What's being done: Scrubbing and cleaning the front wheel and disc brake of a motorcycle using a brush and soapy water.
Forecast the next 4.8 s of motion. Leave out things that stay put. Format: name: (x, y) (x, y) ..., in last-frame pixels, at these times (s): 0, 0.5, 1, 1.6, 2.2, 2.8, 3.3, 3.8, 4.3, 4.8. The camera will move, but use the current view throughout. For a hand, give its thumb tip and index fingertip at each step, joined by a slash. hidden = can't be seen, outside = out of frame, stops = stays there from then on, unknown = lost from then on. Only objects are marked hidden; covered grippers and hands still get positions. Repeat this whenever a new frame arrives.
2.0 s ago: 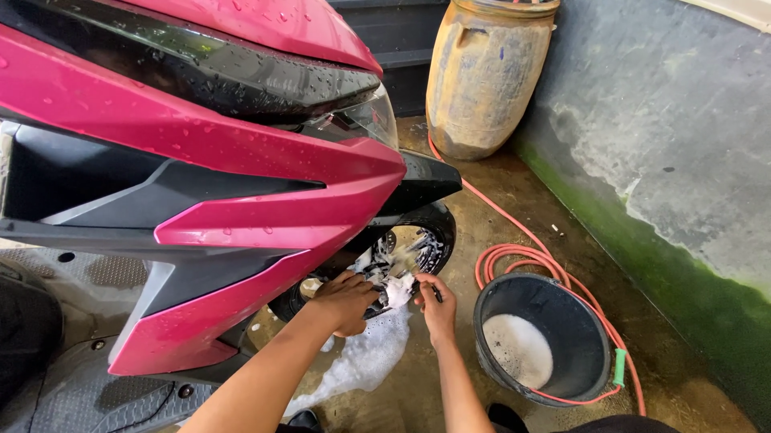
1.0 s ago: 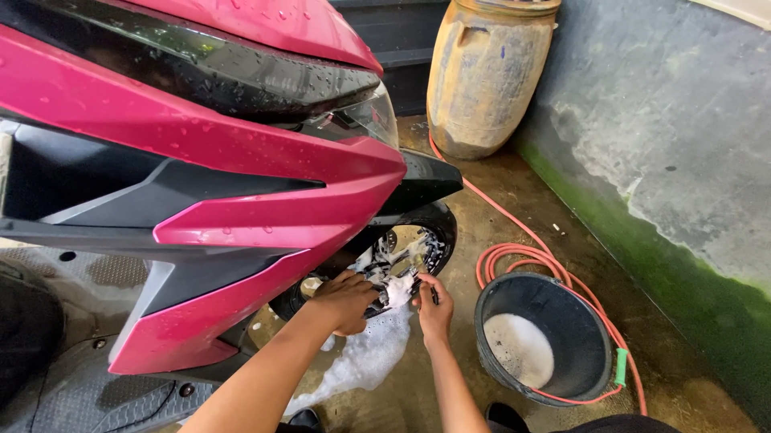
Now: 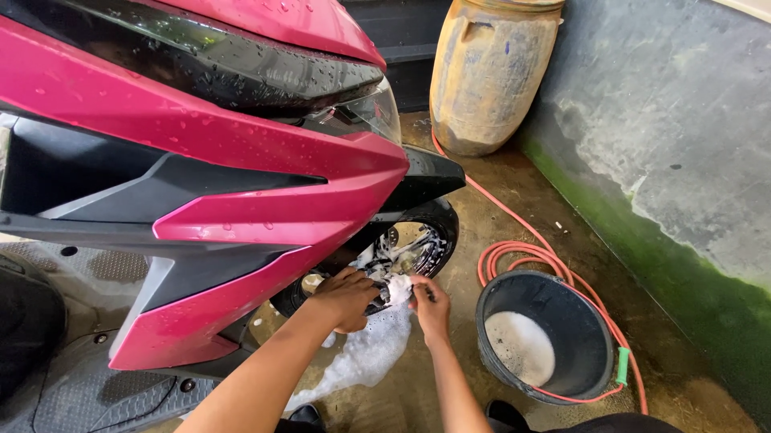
small paintbrush with black handle: (417, 275) (434, 268) (439, 262) (433, 263) (433, 262) (427, 266) (432, 264) stops
right hand: (415, 286)/(409, 278) (435, 278)/(430, 267) (437, 280)/(429, 267) (433, 279)/(424, 268) (434, 274)/(429, 263) (429, 280)/(421, 271) (433, 275)/(428, 267) (441, 277)/(436, 265) stops

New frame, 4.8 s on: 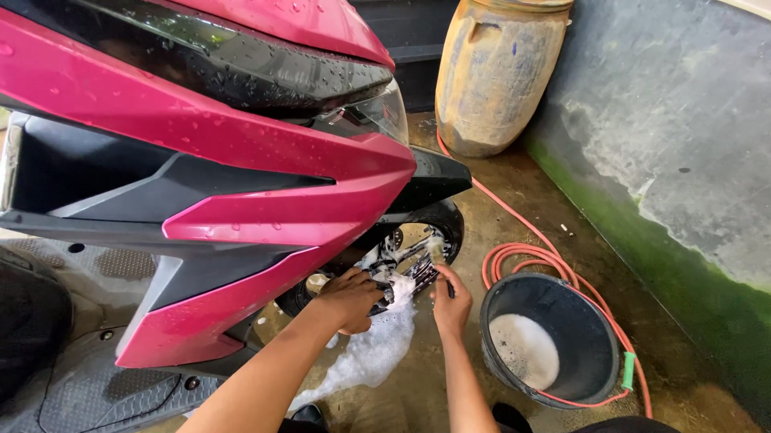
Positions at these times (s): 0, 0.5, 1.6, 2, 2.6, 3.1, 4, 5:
small paintbrush with black handle: (441, 265) (433, 267) (430, 269) (432, 266) (425, 277) (422, 280) (425, 276) (425, 273)
right hand: (441, 279)/(436, 267) (432, 281)/(425, 273) (431, 283)/(423, 274) (432, 283)/(424, 274) (428, 286)/(422, 279) (427, 285)/(425, 282) (433, 283)/(431, 277) (429, 283)/(424, 274)

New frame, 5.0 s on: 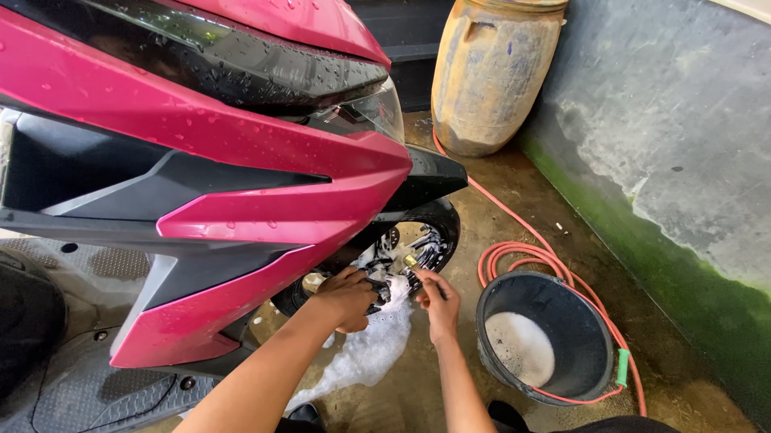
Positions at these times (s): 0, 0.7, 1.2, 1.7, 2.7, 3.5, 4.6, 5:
small paintbrush with black handle: (422, 272) (425, 270) (427, 271) (430, 266) (436, 265) (432, 266) (418, 276) (412, 280)

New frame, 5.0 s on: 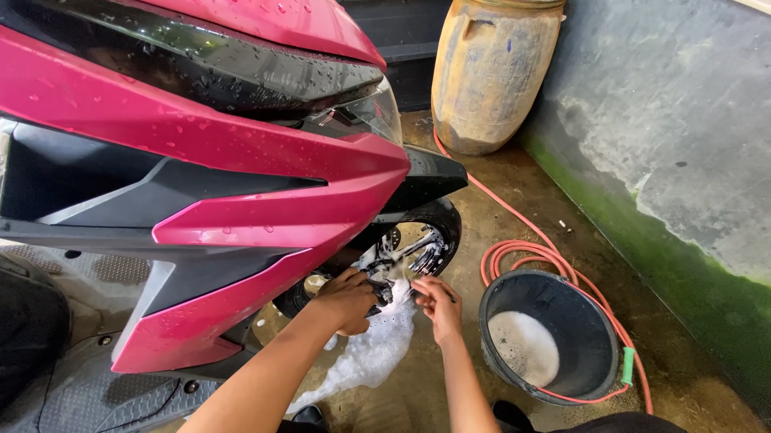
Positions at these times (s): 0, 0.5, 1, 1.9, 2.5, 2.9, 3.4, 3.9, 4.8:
right hand: (427, 281)/(424, 278) (430, 281)/(421, 271) (422, 287)/(415, 277) (420, 287)/(413, 280) (414, 284)/(408, 279) (419, 285)/(413, 280) (423, 292)/(418, 283) (422, 289)/(416, 280) (420, 286)/(415, 275)

